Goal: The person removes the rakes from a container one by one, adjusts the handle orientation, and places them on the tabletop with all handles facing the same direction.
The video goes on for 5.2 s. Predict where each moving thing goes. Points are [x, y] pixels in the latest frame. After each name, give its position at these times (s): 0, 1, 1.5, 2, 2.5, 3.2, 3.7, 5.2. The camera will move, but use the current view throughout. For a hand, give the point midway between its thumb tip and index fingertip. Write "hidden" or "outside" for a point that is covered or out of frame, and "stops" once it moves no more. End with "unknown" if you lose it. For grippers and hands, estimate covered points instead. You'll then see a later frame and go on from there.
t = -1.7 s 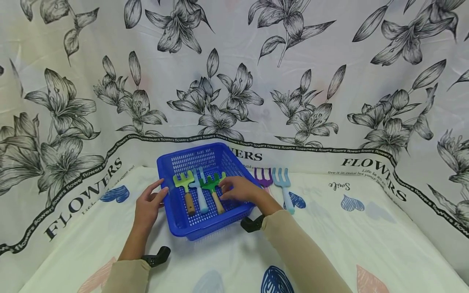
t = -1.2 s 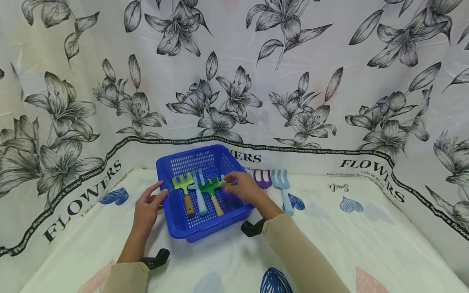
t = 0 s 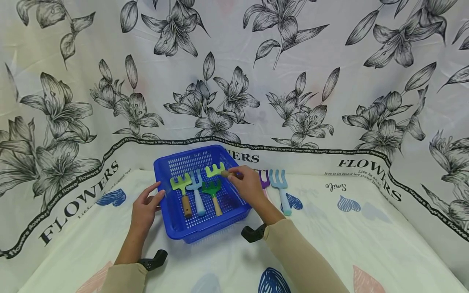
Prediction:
light green rake with wooden handle: [222, 173] [231, 165] [250, 164] [275, 166] [288, 177] [301, 184] [300, 184] [297, 183]
right hand: [224, 174] [235, 175] [255, 174] [275, 174] [287, 183] [300, 189] [301, 195] [295, 191]

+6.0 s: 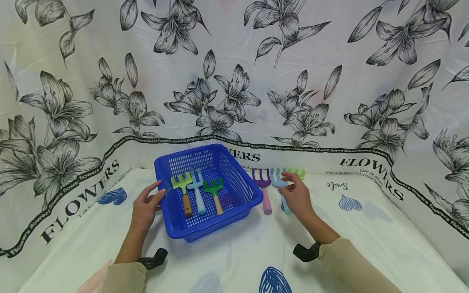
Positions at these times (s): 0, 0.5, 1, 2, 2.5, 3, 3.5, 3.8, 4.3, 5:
right hand: [276, 181] [262, 174] [243, 175] [214, 177] [204, 193] [203, 199] [202, 206] [203, 203] [204, 199] [209, 190]

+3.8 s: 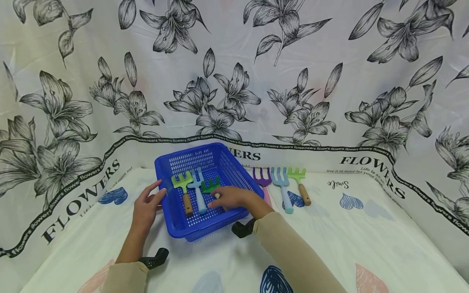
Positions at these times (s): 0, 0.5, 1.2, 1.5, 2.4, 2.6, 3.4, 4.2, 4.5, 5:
dark green rake with pale wooden handle: [214, 192] [214, 191] [215, 190] [218, 190] [217, 184] [217, 179] [225, 159] [262, 162] [278, 165] [299, 176]
right hand: [204, 202] [204, 198] [209, 190] [212, 186] [218, 180] [219, 178] [233, 169] [269, 167] [285, 170] [301, 179]

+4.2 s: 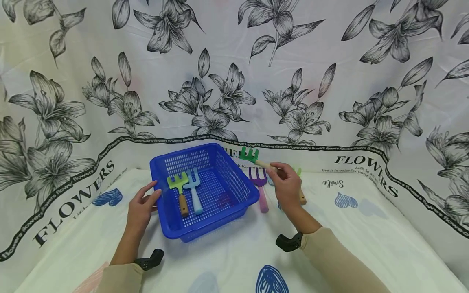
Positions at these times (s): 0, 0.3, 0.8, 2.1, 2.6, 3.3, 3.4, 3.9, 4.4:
dark green rake with pale wooden handle: [256, 162] [273, 165] [293, 176] [317, 185] [315, 185] stops
right hand: [265, 167] [280, 170] [297, 178] [319, 189] [318, 194] [318, 196] [318, 196] [313, 189] [296, 185]

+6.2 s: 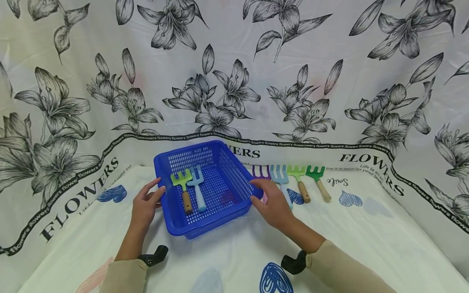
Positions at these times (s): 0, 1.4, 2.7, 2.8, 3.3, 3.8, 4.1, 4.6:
right hand: [246, 190] [200, 187] [192, 203] [192, 204] [190, 206] [194, 203] [193, 204] [194, 208]

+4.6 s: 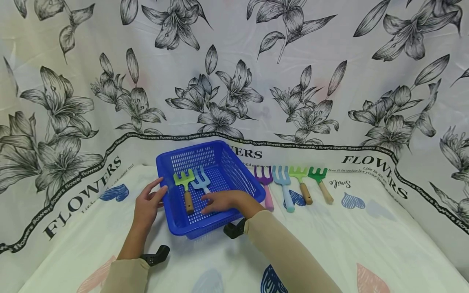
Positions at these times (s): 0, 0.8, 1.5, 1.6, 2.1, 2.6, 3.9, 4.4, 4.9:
light blue plastic rake: [206, 189] [208, 184] [215, 180] [215, 180] [215, 179] [216, 177] [219, 169] [226, 178] [235, 185]
right hand: [195, 208] [200, 190] [214, 179] [215, 179] [213, 182] [216, 178] [224, 169] [236, 176] [251, 177]

